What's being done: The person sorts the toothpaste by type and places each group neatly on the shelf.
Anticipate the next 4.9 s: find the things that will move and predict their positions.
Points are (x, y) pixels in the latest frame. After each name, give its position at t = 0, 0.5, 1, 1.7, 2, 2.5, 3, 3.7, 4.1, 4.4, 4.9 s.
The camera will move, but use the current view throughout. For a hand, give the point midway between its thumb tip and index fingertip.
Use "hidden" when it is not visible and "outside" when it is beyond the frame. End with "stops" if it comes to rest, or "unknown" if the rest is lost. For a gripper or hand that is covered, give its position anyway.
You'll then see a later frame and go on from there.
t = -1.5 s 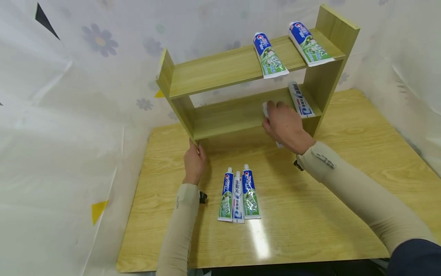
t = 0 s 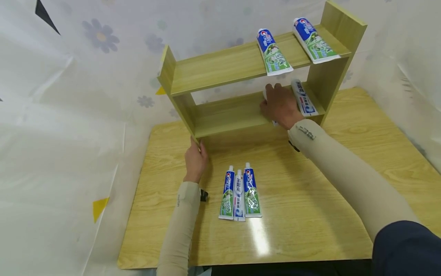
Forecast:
right hand: (270, 98) (272, 91) (276, 100) (265, 130) (262, 145) (256, 158) (251, 170) (248, 181) (248, 181) (248, 181) (252, 179)

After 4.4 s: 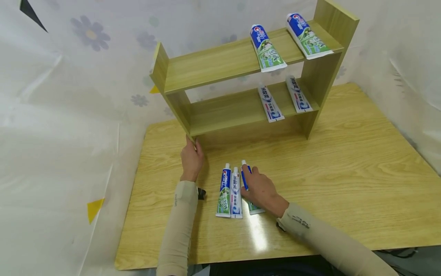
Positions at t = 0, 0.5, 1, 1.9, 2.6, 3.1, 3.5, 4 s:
blue and green toothpaste tube: (250, 189) (253, 187) (252, 176) (245, 141) (239, 109) (239, 93) (230, 72) (222, 61)
right hand: (245, 178) (249, 176) (248, 166) (240, 131) (235, 99) (235, 82) (225, 59) (218, 48)

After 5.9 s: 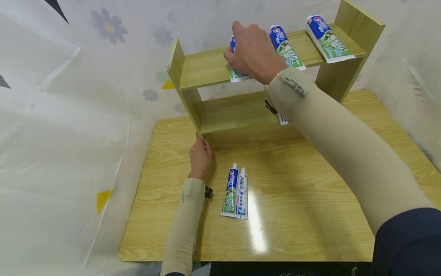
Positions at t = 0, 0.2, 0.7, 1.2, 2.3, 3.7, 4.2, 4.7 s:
right hand: (235, 41) (236, 40) (244, 40) (250, 59) (242, 135) (242, 173) (240, 176) (243, 182)

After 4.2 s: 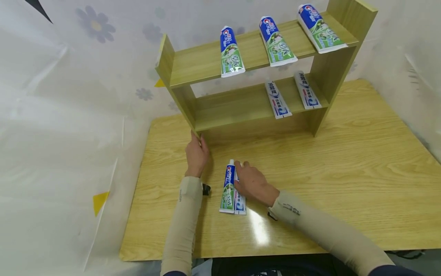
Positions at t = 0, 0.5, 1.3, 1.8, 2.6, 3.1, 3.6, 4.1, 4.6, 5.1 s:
white toothpaste tube: (240, 190) (248, 190) (250, 192) (251, 182) (250, 160) (248, 141) (244, 122) (243, 114) (240, 106) (239, 104)
right hand: (237, 172) (240, 178) (244, 176) (244, 166) (243, 144) (241, 124) (239, 106) (237, 99) (236, 97) (232, 90)

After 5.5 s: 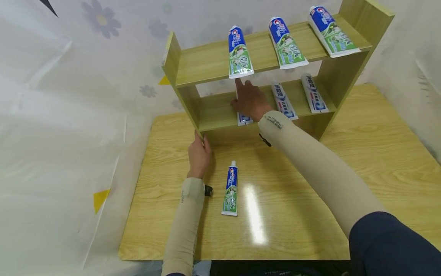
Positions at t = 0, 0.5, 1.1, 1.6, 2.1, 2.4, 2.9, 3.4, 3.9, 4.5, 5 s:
blue and green toothpaste tube: (231, 189) (231, 189) (231, 189) (231, 189) (231, 189) (231, 189) (231, 189) (230, 189) (235, 191) (234, 185) (229, 170)
right hand: (237, 90) (240, 89) (248, 104) (249, 123) (243, 142) (236, 163) (229, 175) (229, 175) (230, 175) (228, 169) (222, 153)

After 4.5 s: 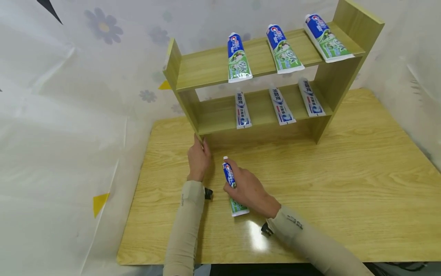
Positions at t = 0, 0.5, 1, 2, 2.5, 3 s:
blue and green toothpaste tube: (234, 188) (229, 173) (220, 144) (200, 76) (196, 69) (195, 65)
right hand: (227, 171) (222, 156) (212, 127) (190, 53) (187, 45) (187, 42)

